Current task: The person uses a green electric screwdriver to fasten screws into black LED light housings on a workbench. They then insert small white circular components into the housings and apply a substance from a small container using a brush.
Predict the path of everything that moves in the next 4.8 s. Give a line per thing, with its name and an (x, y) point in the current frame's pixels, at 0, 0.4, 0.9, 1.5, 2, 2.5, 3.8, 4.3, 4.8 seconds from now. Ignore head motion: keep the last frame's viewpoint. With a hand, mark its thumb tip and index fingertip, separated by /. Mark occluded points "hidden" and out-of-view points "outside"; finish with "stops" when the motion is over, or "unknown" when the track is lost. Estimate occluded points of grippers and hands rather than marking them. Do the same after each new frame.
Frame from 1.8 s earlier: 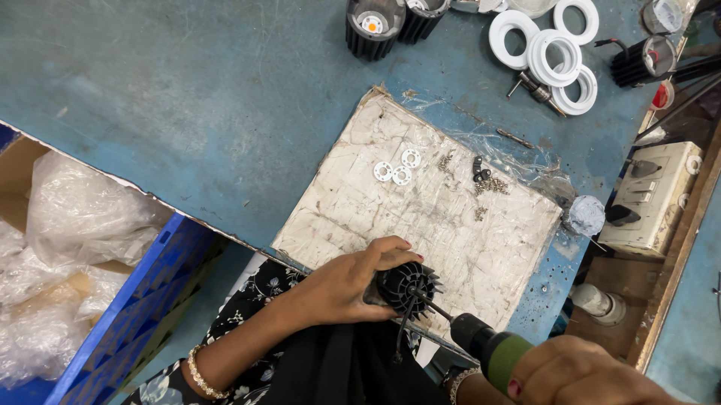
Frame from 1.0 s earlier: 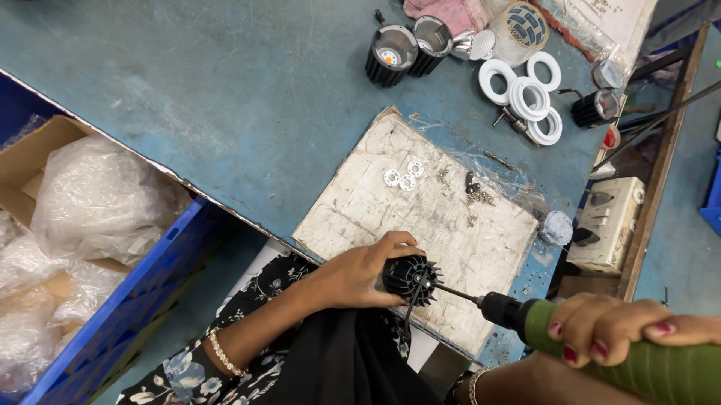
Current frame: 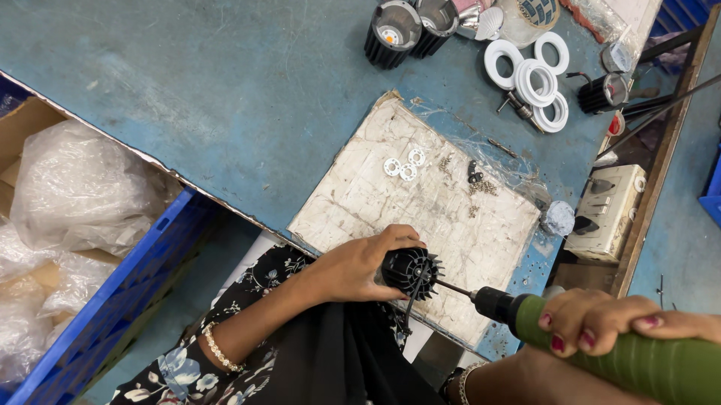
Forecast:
green electric screwdriver: (597, 341) (586, 342) (596, 346) (594, 340) (591, 332) (571, 339) (581, 341) stops
right hand: (640, 317)/(603, 350) (644, 362)/(600, 340) (606, 325)/(612, 335) (629, 318)/(630, 324) (615, 311)/(645, 312) (591, 358)/(622, 338) (627, 346)/(634, 339) (636, 359)/(641, 342) (636, 352)/(638, 335)

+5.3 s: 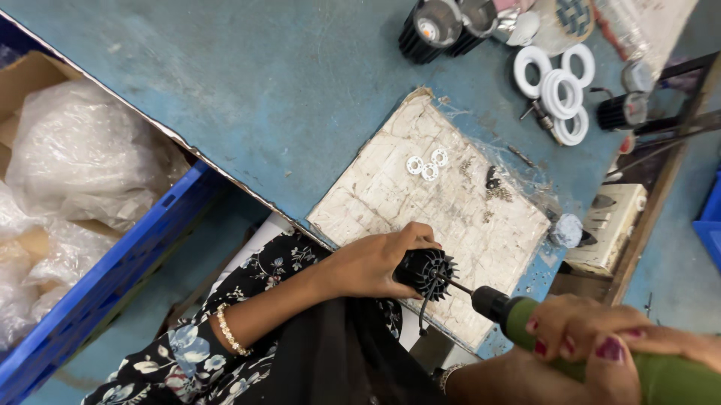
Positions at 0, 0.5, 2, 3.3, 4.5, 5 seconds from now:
green electric screwdriver: (586, 351) outside hidden hidden hidden hidden
black finned LED housing: (425, 272) (427, 266) (430, 267) (428, 266) (384, 52) (402, 58)
left hand: (421, 303)/(425, 240) (418, 298)/(448, 279) outside (403, 275)/(421, 248) (375, 41)/(362, 49) (391, 60)/(384, 44)
right hand: (628, 348)/(591, 352) outside (445, 301)/(463, 254) (469, 277)/(457, 245) (482, 262)/(471, 254) (478, 260)/(468, 252)

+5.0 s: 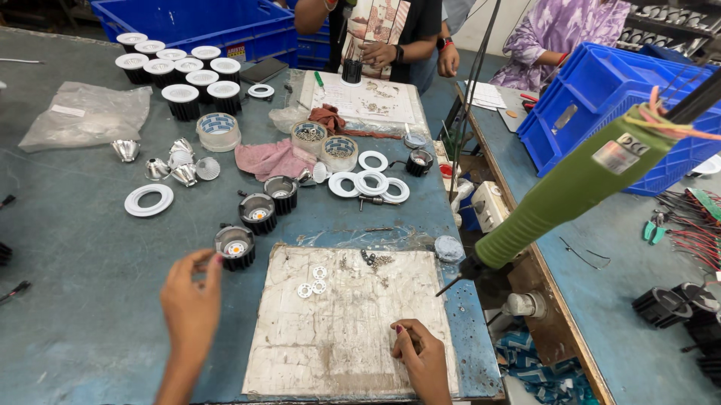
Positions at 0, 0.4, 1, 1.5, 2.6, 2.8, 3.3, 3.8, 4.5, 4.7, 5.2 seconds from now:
black finned LED housing: (660, 308) (660, 308) (660, 308) (660, 308) (660, 308) (660, 308) (660, 308) (660, 308) (665, 307) (667, 309) (492, 382)
left hand: (218, 259)/(211, 254) (302, 341)/(303, 331) (308, 349)/(310, 335) (309, 348)/(310, 336) (308, 348)/(309, 336) (308, 348)/(309, 336) (307, 355)/(308, 344) (305, 354)/(303, 344) (319, 348)/(318, 338) (319, 347)/(318, 338) (308, 353)/(307, 344)
right hand: (400, 329)/(392, 329) (400, 332)/(394, 330) (399, 333)/(393, 331) (397, 332)/(392, 331) (394, 330)/(390, 332) (394, 331)/(390, 331) (403, 335)/(398, 334) (638, 314)/(690, 314) (655, 308)/(687, 303) (654, 309)/(686, 310) outside/(521, 395)

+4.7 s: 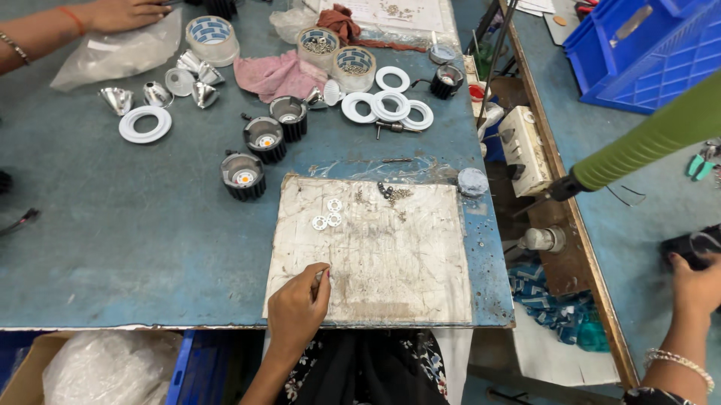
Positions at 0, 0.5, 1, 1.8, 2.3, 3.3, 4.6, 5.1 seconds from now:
black finned LED housing: (689, 250) (502, 315) (357, 309) (355, 298) (359, 308) (354, 315) (375, 336) (373, 334)
square LED chip with yellow centre: hidden hidden hidden hidden hidden (354, 319) hidden (391, 322)
left hand: (326, 275)/(325, 267) (315, 281)/(314, 273) (378, 338)/(362, 278) (371, 313)/(348, 274) (378, 335)/(364, 282) (374, 349)/(363, 285) (381, 363)/(373, 296) (383, 363)/(372, 297)
right hand: (667, 248)/(700, 249) (518, 347)/(521, 323) (391, 335)/(395, 283) (386, 322)/(391, 315) (379, 341)/(369, 339) (367, 360)/(364, 348) (371, 361)/(370, 345) (398, 314)/(389, 316)

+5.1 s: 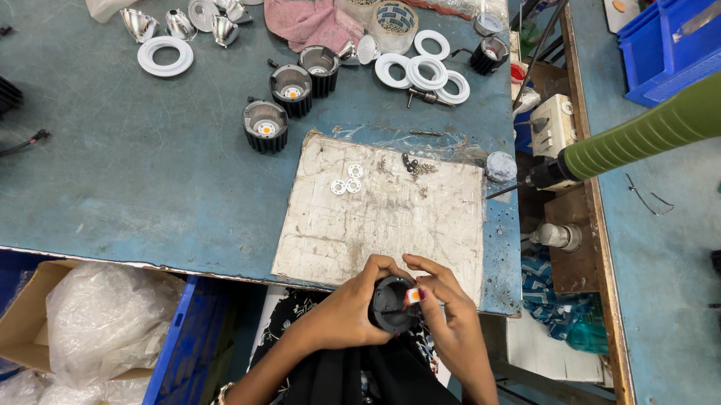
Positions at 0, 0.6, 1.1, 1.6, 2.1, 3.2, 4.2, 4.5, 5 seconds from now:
black finned LED housing: (393, 305) (395, 265) (389, 265) stops
small white circular LED holder: (353, 186) (353, 186) (353, 186) (353, 186) (353, 186) (353, 186) (360, 184) (434, 242) (417, 278)
square LED chip with yellow centre: (413, 296) (421, 257) (400, 255) (404, 261) (405, 257) (397, 266) (401, 269) (403, 273) (411, 277)
left hand: (399, 334)/(396, 268) (400, 293)/(403, 235) (395, 265)/(389, 259) (394, 269)/(389, 265) (388, 266)/(393, 258) (385, 270)/(389, 270) (385, 275)/(391, 275) (388, 277)/(392, 277) (396, 282)/(399, 280)
right hand: (423, 288)/(411, 290) (428, 250)/(413, 257) (404, 264)/(403, 260) (414, 265)/(407, 266) (413, 266)/(409, 254) (416, 250)/(405, 245) (364, 189)/(358, 179) (437, 245)/(436, 228) (424, 281)/(420, 266)

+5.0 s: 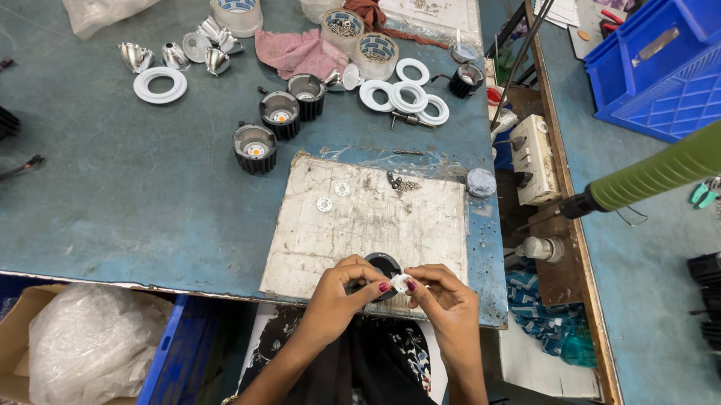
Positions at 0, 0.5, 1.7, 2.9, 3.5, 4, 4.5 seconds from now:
small white circular LED holder: (402, 282) (400, 282) (394, 279) (379, 284) (381, 284) (383, 278) (387, 276)
left hand: (383, 288)/(386, 287) (383, 287)/(387, 286) (388, 290)/(381, 286) (373, 283)/(366, 284) (369, 285)/(369, 279) (373, 278)/(370, 275) (377, 277)/(376, 271)

